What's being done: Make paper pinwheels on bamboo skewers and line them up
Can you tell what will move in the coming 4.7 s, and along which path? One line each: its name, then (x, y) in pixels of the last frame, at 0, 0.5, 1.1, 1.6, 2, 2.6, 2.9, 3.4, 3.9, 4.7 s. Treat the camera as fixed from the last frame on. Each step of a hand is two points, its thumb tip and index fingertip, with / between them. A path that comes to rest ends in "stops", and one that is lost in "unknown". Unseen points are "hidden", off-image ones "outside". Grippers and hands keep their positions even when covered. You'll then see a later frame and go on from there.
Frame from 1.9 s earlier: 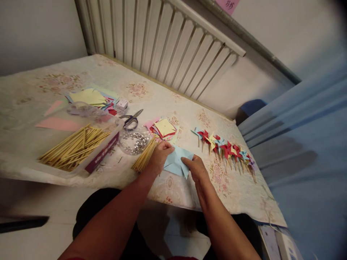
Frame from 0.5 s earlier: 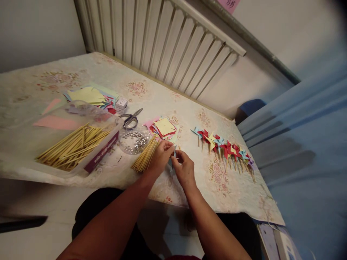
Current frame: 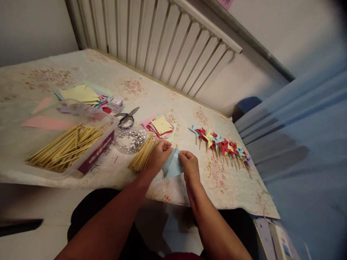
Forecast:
light blue paper square: (173, 164) (173, 169) (172, 170) stops
left hand: (173, 149)/(171, 145) (177, 156)/(176, 150) (178, 159)/(178, 152) (178, 158)/(178, 153) (178, 159)/(178, 153) (177, 159)/(178, 153) (177, 160)/(178, 154) (179, 159)/(178, 155) (177, 160)/(178, 153) (179, 156)/(176, 158)
right hand: (180, 154)/(177, 155) (178, 157)/(179, 158) (179, 156)/(179, 155) (179, 155)/(179, 156) (179, 155)/(180, 157) (182, 154)/(180, 157) (180, 153)/(179, 157) (181, 152)/(180, 158) (186, 151)/(180, 158) (182, 165)/(183, 170)

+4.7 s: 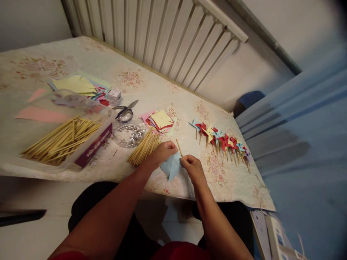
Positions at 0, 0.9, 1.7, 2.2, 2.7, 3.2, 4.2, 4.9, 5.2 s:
light blue paper square: (171, 165) (171, 165) (172, 164) (172, 164) (172, 164) (172, 163) (179, 170) (212, 209) (218, 218)
left hand: (179, 150)/(176, 152) (176, 149)/(174, 151) (177, 149)/(174, 152) (177, 148)/(174, 151) (177, 147)/(173, 152) (174, 139)/(176, 151) (181, 157)/(177, 160) (212, 191)/(202, 194) (223, 209)/(210, 201)
right hand: (181, 159)/(183, 164) (180, 161)/(180, 160) (179, 162)/(179, 164) (179, 163)/(179, 165) (180, 163)/(181, 166) (181, 162)/(183, 167) (194, 169)/(192, 164) (220, 209)/(210, 199) (225, 215)/(215, 202)

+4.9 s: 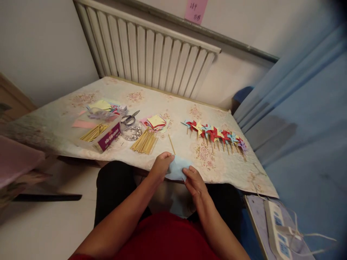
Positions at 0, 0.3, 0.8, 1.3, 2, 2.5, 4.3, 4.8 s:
light blue paper square: (178, 169) (182, 174) (183, 177) (183, 179) (185, 181) (184, 180) (183, 179) (185, 172)
left hand: (176, 155)/(171, 160) (181, 165)/(177, 164) (183, 167)/(176, 169) (184, 167)/(177, 169) (183, 167)/(176, 170) (180, 166)/(175, 170) (172, 161)/(175, 165) (179, 169)/(185, 174)
right hand: (183, 168)/(180, 166) (187, 172)/(185, 168) (188, 175)/(187, 170) (189, 177)/(188, 171) (186, 178)/(185, 173) (185, 178)/(185, 173) (186, 176)/(185, 174) (189, 175)/(185, 175)

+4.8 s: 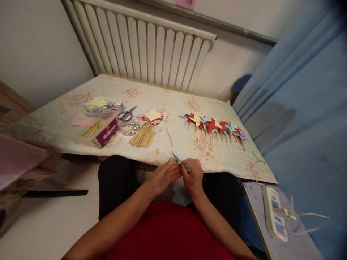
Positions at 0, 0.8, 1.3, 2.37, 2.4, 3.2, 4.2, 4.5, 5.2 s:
light blue paper square: (181, 162) (172, 158) (177, 160) (179, 170) (179, 170) (186, 171) (181, 173) stops
left hand: (174, 159)/(180, 164) (169, 162)/(170, 152) (175, 163)/(175, 156) (176, 167)/(178, 163) (177, 167)/(178, 164) (172, 177)/(175, 163) (175, 175)/(176, 178) (176, 172)/(174, 174) (177, 172)/(174, 175)
right hand: (184, 164)/(181, 164) (189, 173)/(186, 165) (181, 166)/(180, 166) (188, 166)/(185, 166) (187, 167)/(184, 167) (187, 166)/(188, 164) (182, 172)/(182, 169) stops

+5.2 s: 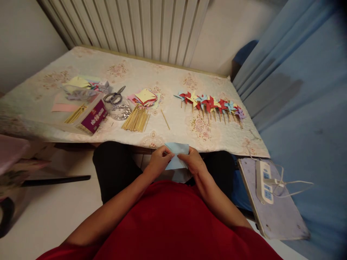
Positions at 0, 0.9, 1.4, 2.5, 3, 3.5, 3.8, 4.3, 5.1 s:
light blue paper square: (177, 155) (176, 155) (177, 155) (172, 155) (171, 154) stops
left hand: (173, 154)/(170, 157) (173, 153)/(170, 155) (173, 153)/(168, 148) (173, 154)/(172, 151) (171, 154)/(171, 151) (171, 153)/(171, 150) (171, 154)/(172, 152) stops
right hand: (178, 155)/(177, 151) (176, 154)/(176, 149) (178, 154)/(178, 149) (176, 157)/(175, 150) (179, 155)/(182, 145) (178, 160)/(173, 158) (177, 161)/(171, 159) (177, 160)/(173, 160) (172, 156)/(175, 162)

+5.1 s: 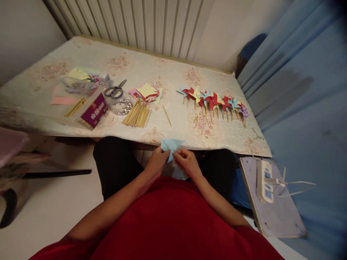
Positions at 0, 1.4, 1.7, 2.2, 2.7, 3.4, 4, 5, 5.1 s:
light blue paper square: (171, 149) (171, 149) (171, 149) (176, 157) (176, 159) (176, 151) (173, 151) stops
left hand: (173, 152)/(175, 150) (172, 153)/(173, 150) (172, 152)/(174, 149) (174, 158)/(175, 156) (173, 160)/(175, 159) (175, 153)/(174, 150) (173, 152)/(173, 151) stops
right hand: (174, 153)/(177, 159) (174, 153)/(177, 158) (177, 150)/(179, 153) (183, 150)/(182, 146) (176, 160)/(173, 159) (177, 150)/(176, 148) (172, 150)/(172, 149) (186, 158)/(180, 156) (186, 157)/(180, 155)

